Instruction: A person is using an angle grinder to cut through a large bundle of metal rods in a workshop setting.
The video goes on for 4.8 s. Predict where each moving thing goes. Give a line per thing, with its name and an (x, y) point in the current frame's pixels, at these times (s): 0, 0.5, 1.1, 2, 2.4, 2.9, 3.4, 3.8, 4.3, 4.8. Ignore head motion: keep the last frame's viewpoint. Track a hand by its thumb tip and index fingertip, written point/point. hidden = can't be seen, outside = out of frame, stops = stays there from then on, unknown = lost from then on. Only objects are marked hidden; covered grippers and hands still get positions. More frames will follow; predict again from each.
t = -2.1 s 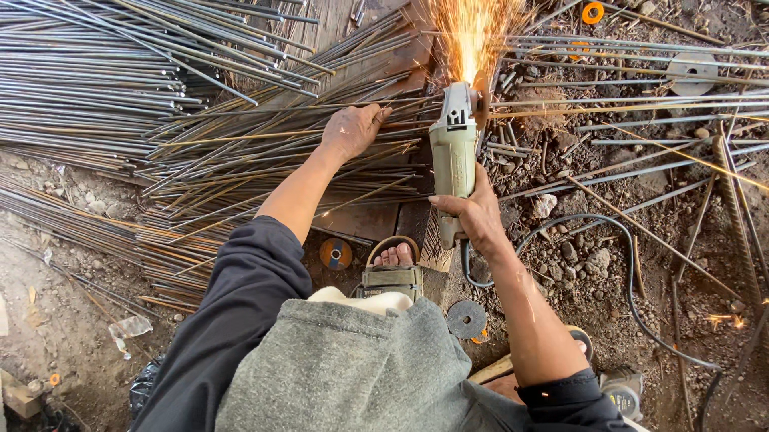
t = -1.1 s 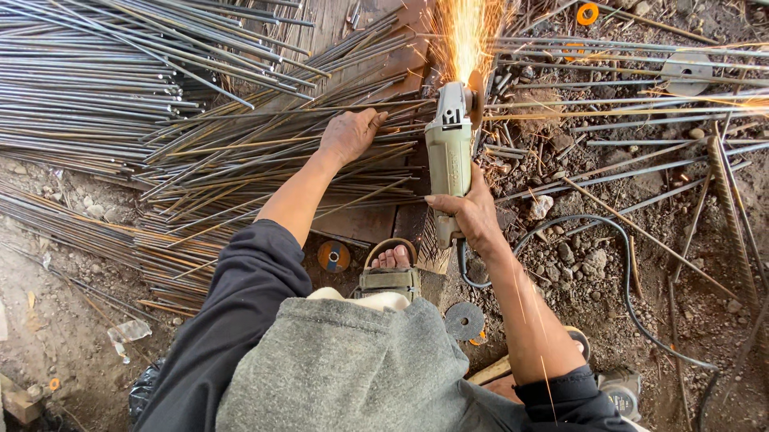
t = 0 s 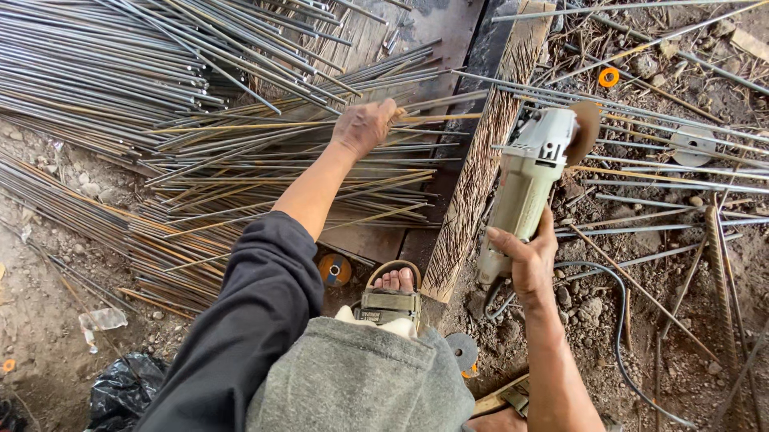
angle grinder: (526, 190) (615, 185) outside (731, 223) (658, 207) (648, 207) (648, 201) (649, 202) (658, 201) (694, 183)
bundle of thin metal rods: (348, 121) (358, 107) hidden hidden hidden hidden hidden hidden hidden hidden
bundle of thin metal rods: (637, 168) (637, 168) (559, 163) (435, 145) (434, 144) (434, 140) (430, 136) (429, 138) (428, 137) (410, 133)
left hand: (399, 113)/(387, 116) (410, 103)/(392, 104) (555, 153)/(562, 144) (354, 145)/(338, 116) (473, 144)/(484, 133) (487, 138)/(511, 141) (517, 142)/(532, 137) (515, 139)/(518, 139) (506, 145)/(521, 146) (466, 142)/(461, 157)
right hand: (488, 229)/(532, 191) (562, 218)/(615, 186) outside (682, 259)/(752, 201) (617, 242)/(673, 187) (609, 241)/(662, 185) (615, 236)/(664, 181) (620, 231)/(664, 176) (633, 230)/(668, 186) (639, 232)/(681, 187)

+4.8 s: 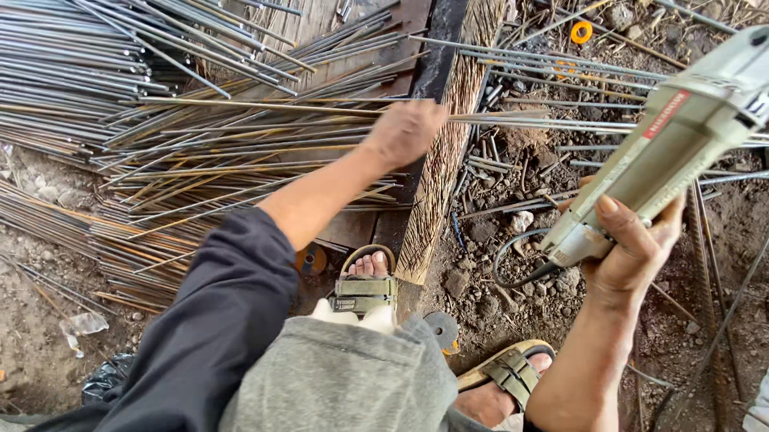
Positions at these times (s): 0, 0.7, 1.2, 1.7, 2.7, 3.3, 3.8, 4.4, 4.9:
angle grinder: (661, 150) (453, 143) (431, 146) (432, 149) (435, 149) stops
bundle of thin metal rods: (361, 113) (306, 104) stops
left hand: (432, 117)/(428, 132) (363, 113)/(358, 111) (359, 110)/(362, 107) (359, 110)/(361, 105) (354, 109)/(358, 110) (357, 109)/(362, 108) stops
right hand: (603, 207)/(650, 154) (413, 191)/(464, 151) (396, 189)/(449, 156) (398, 189)/(450, 154) (394, 187)/(447, 154) (398, 188)/(446, 155) (395, 187)/(445, 155) (400, 184)/(444, 153) (400, 190)/(440, 159)

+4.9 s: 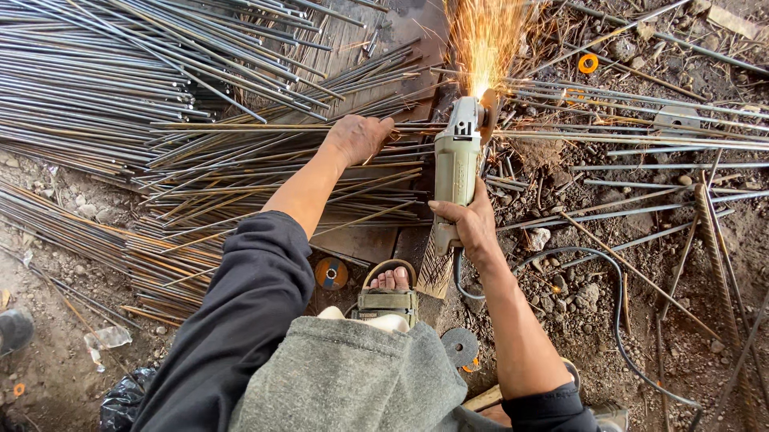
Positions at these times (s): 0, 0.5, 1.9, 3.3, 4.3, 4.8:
angle grinder: (458, 166) (457, 168) (455, 165) (455, 165) (520, 164) (584, 159)
bundle of thin metal rods: (330, 127) (330, 128) (329, 130) (329, 136) (313, 137) hidden
bundle of thin metal rods: hidden hidden hidden hidden (623, 141) (492, 117)
left hand: (379, 135)/(384, 131) (381, 135)/(383, 131) (383, 136)/(383, 133) (390, 145)/(383, 141) (363, 136)/(354, 133) (449, 133)/(446, 122)
right hand: (423, 205)/(458, 178) (425, 206)/(462, 178) (422, 202)/(463, 172) (423, 202)/(458, 171) (480, 198)/(523, 163) (543, 187)/(588, 159)

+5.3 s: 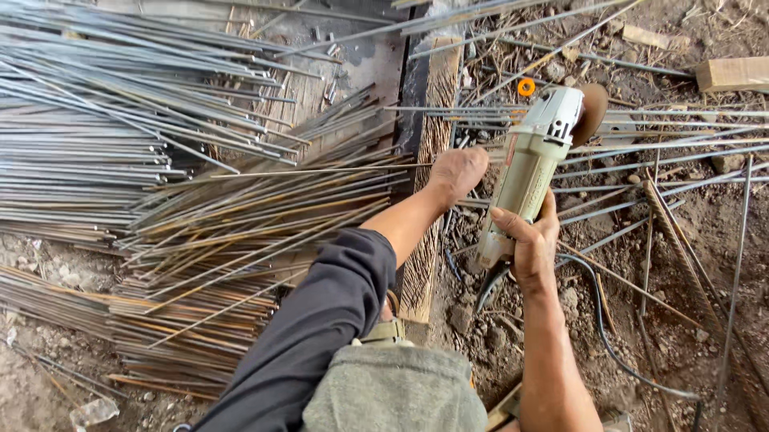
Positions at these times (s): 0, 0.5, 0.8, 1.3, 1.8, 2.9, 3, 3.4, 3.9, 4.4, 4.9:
angle grinder: (530, 174) (539, 174) (531, 174) (511, 164) (524, 164) (527, 163) (527, 164) (531, 163) (551, 166) (536, 182) (432, 196)
bundle of thin metal rods: (402, 167) (345, 167) (397, 154) (397, 154) (397, 154) (407, 156) (407, 154) (411, 155) (393, 152) (286, 172) (294, 176)
left hand: (464, 162)/(471, 160) (375, 171)/(375, 166) (332, 185)/(331, 175) (454, 177)/(464, 169) (388, 196)/(373, 189) (449, 165)/(458, 152) (450, 165)/(458, 151) (454, 158)/(460, 147) (442, 159)/(433, 165) (303, 178)/(303, 174) (321, 180)/(303, 178)
right hand: (496, 207)/(534, 177) (501, 204)/(541, 174) (497, 204)/(532, 176) (468, 196)/(520, 165) (480, 195)/(532, 166) (491, 202)/(527, 167) (491, 204)/(529, 169) (495, 201)/(538, 166) (507, 204)/(542, 171) (502, 215)/(533, 185) (407, 239)/(450, 198)

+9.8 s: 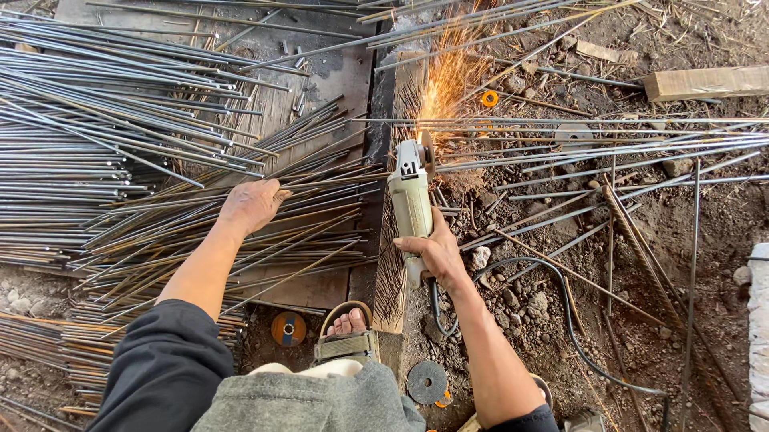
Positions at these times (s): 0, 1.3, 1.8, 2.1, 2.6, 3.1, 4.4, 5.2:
angle grinder: (411, 203) (410, 202) (411, 202) (411, 203) (411, 203) (411, 202) (415, 206) (477, 192)
bundle of thin metal rods: (262, 192) (263, 196) (264, 197) (263, 197) (264, 198) (265, 199) (266, 200) (231, 196)
left hand: (288, 194)/(272, 197) (288, 196)/(273, 201) (289, 196)/(274, 201) (289, 196)/(274, 202) (289, 197)/(275, 203) (289, 198)/(276, 204) (292, 202)/(277, 206) (247, 195)/(236, 200)
right hand: (386, 241)/(420, 205) (388, 241)/(419, 205) (387, 241)/(417, 205) (388, 242)/(419, 207) (386, 242)/(417, 206) (385, 241)/(417, 205) (386, 247)/(420, 208) (449, 219)/(477, 195)

